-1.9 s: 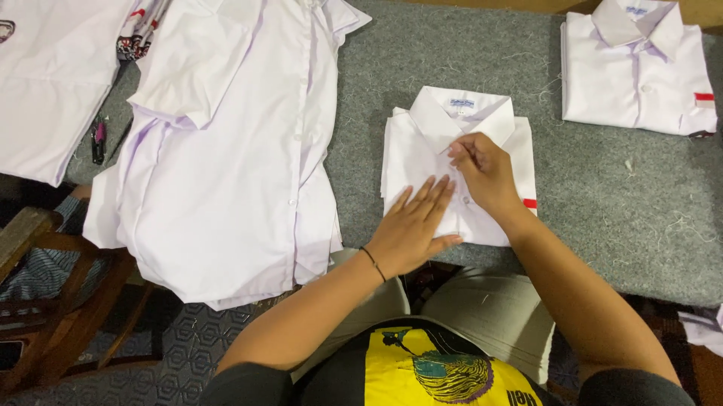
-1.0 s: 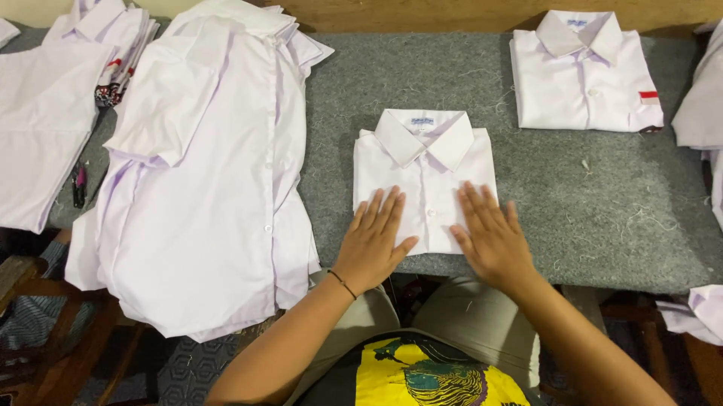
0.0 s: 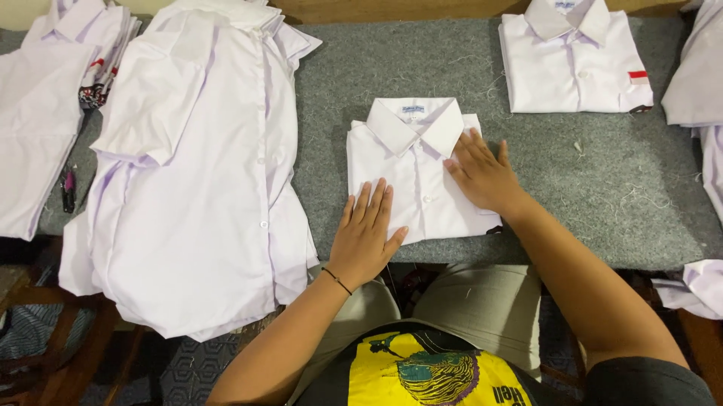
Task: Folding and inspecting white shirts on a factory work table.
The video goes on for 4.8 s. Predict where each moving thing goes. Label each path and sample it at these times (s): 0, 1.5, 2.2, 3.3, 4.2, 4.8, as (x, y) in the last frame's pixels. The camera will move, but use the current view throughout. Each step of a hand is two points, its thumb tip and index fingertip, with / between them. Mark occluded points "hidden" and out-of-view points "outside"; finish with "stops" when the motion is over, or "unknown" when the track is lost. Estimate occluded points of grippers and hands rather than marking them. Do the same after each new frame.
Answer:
left hand: (405, 229)/(390, 189) (397, 193)/(379, 160) (413, 168)/(392, 130) (443, 177)/(426, 143) (414, 173)/(405, 139) (408, 126)/(388, 102)
right hand: (445, 161)/(451, 136) (439, 244)/(437, 204) (439, 242)/(437, 203) (437, 142)/(436, 116) (415, 174)/(410, 147) (421, 169)/(417, 145)

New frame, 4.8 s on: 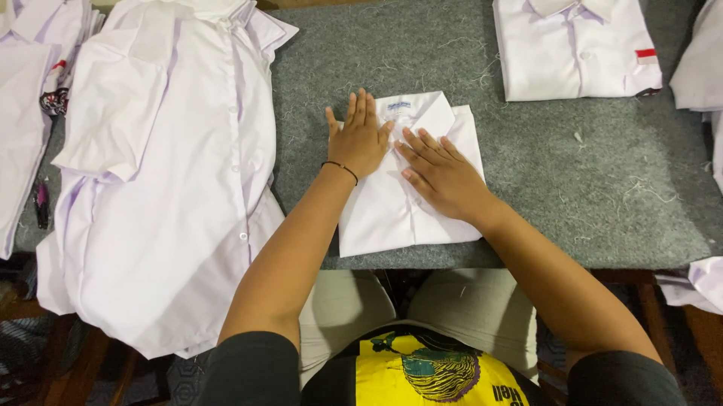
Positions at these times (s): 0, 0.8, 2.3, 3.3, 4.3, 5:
left hand: (390, 122)/(369, 96) (310, 220)/(293, 184) (394, 119)/(382, 97) (519, 27)/(509, 1) (575, 25)/outside (392, 164)/(399, 153)
right hand: (403, 173)/(400, 144) (489, 207)/(496, 174) (517, 130)/(512, 132) (650, 16)/(660, 30) outside (417, 158)/(413, 138)

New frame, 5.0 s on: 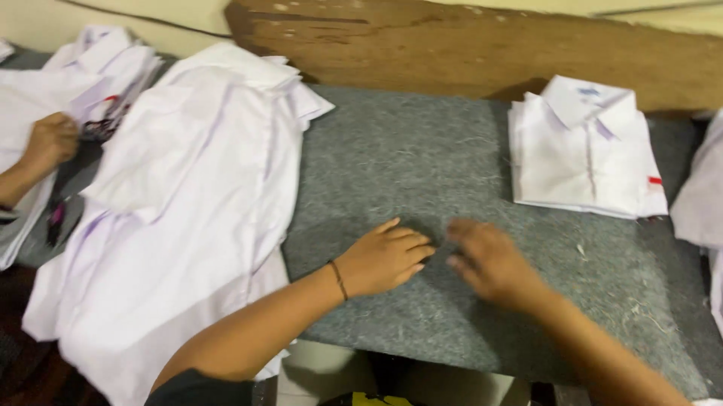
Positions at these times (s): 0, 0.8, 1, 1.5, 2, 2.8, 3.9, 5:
unfolded white shirt: (186, 220) (186, 220) (186, 220) (186, 220) (199, 241) (172, 277) (127, 341) (575, 393)
left hand: (423, 267)/(431, 252) (337, 290)/(349, 266) (297, 245)/(305, 226) (239, 146)/(214, 126) (225, 140)/(226, 140) (221, 346)/(228, 349) (210, 337)/(195, 276) (404, 273)/(388, 293)
right hand: (450, 263)/(447, 241) (375, 287)/(367, 265) (352, 242)/(350, 230) (290, 124)/(304, 120) (295, 123)/(301, 124) (321, 256)/(319, 242) (327, 276)/(362, 250) outside

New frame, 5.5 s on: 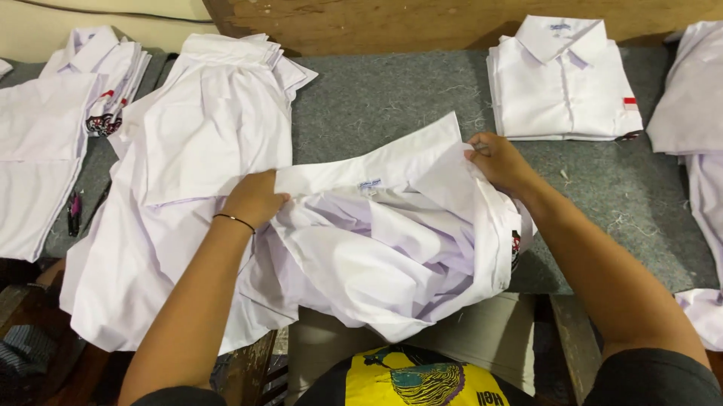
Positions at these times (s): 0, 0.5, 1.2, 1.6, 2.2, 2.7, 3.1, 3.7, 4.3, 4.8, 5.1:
unfolded white shirt: (390, 242) (421, 232) (401, 218) (390, 218) (461, 315) (459, 276) (459, 258) (459, 262) (431, 244) stops
left hand: (287, 194)/(278, 178) (443, 137)/(432, 134) (368, 39)/(333, 59) (253, 30)/(230, 57) (269, 241)/(273, 219) (311, 164)/(297, 167) (315, 144)/(302, 138) (332, 148)/(319, 135) stops
right hand: (466, 153)/(466, 147) (461, 143)/(462, 132) (510, 243)/(488, 233) (610, 262)/(587, 254) (702, 208)/(700, 203) (581, 162)/(604, 172) (576, 155)/(596, 157) (448, 167)/(442, 159) (357, 151)/(356, 149) (363, 143)/(363, 145) (357, 153)/(359, 153)

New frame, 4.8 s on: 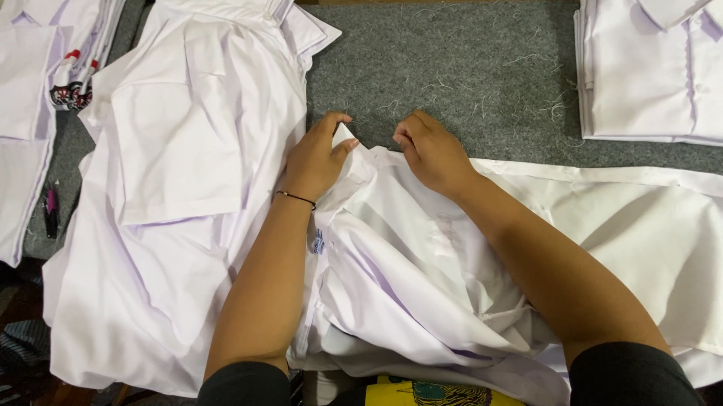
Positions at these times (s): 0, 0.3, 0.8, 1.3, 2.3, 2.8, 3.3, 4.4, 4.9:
right hand: (401, 139)/(402, 141) (392, 151)/(395, 151) (403, 129)/(409, 132) (378, 157)/(386, 163) (392, 158)/(395, 155) (402, 148)/(409, 146) (418, 122)/(420, 130) (393, 157)/(396, 154) (405, 143)/(410, 139)

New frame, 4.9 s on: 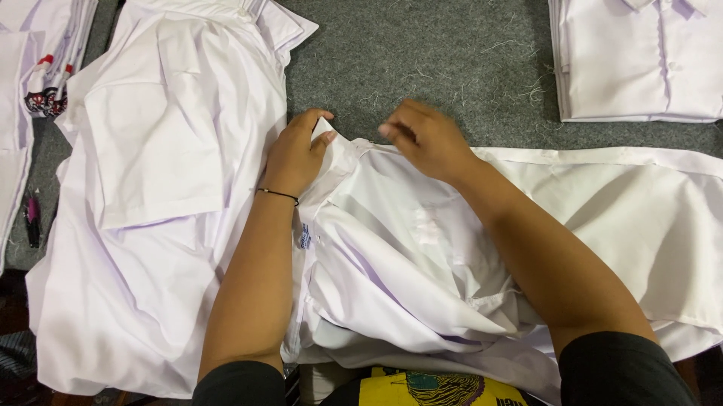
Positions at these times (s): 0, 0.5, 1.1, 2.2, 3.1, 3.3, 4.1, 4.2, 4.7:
unfolded white shirt: (469, 262) (470, 260) (470, 261) (487, 262) (504, 271) (503, 271) (496, 270) (496, 269) (503, 270)
right hand: (385, 133)/(389, 129) (403, 129)/(407, 130) (426, 145)/(428, 145) (489, 150)/(505, 151) (549, 165)/(572, 161) (552, 162)/(557, 147) (577, 129)/(574, 133) (568, 140)/(565, 134) (568, 147)/(565, 149)

